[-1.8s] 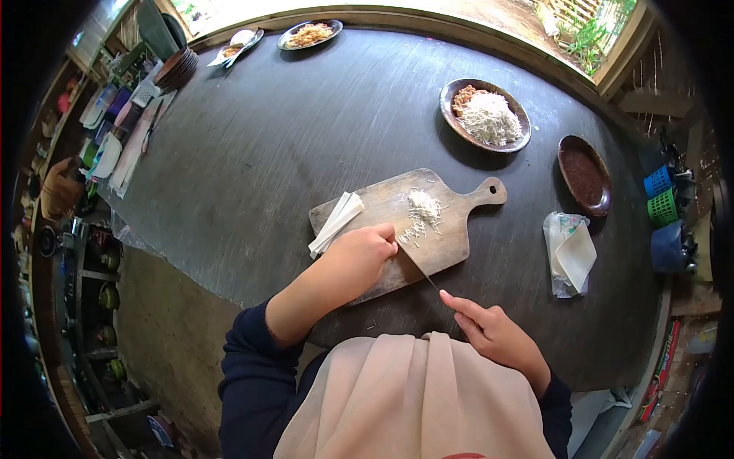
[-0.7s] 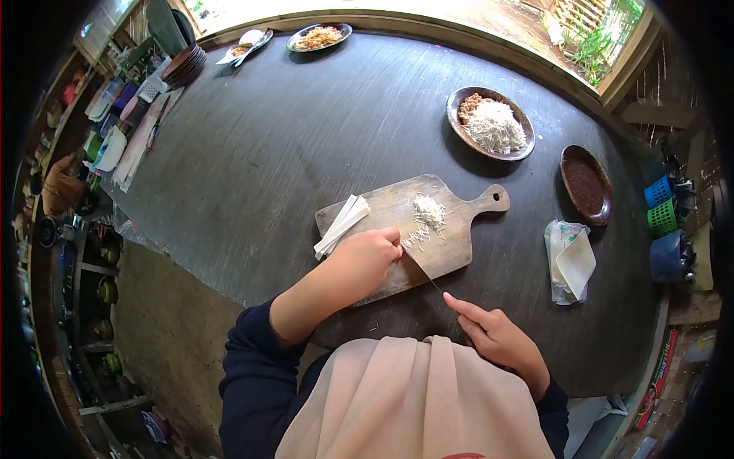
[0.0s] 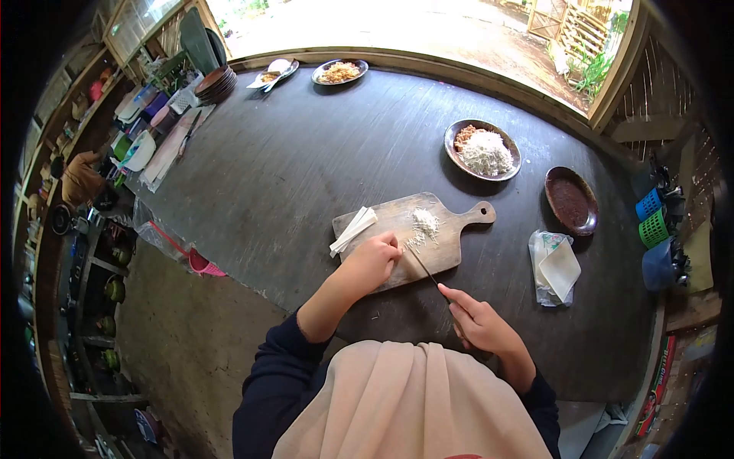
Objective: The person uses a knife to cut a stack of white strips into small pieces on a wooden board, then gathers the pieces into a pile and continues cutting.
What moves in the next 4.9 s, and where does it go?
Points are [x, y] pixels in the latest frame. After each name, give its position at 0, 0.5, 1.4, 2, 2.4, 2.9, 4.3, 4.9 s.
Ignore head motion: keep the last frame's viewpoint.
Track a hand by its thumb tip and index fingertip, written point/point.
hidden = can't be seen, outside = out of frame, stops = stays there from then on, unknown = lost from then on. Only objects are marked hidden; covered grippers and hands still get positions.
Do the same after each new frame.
right hand: [451, 312]/[439, 289] [446, 314]/[434, 291] [439, 299]/[430, 275] [439, 299]/[429, 274] [440, 307]/[428, 282] [442, 306]/[427, 281] [443, 299]/[429, 279] [444, 298]/[430, 280]

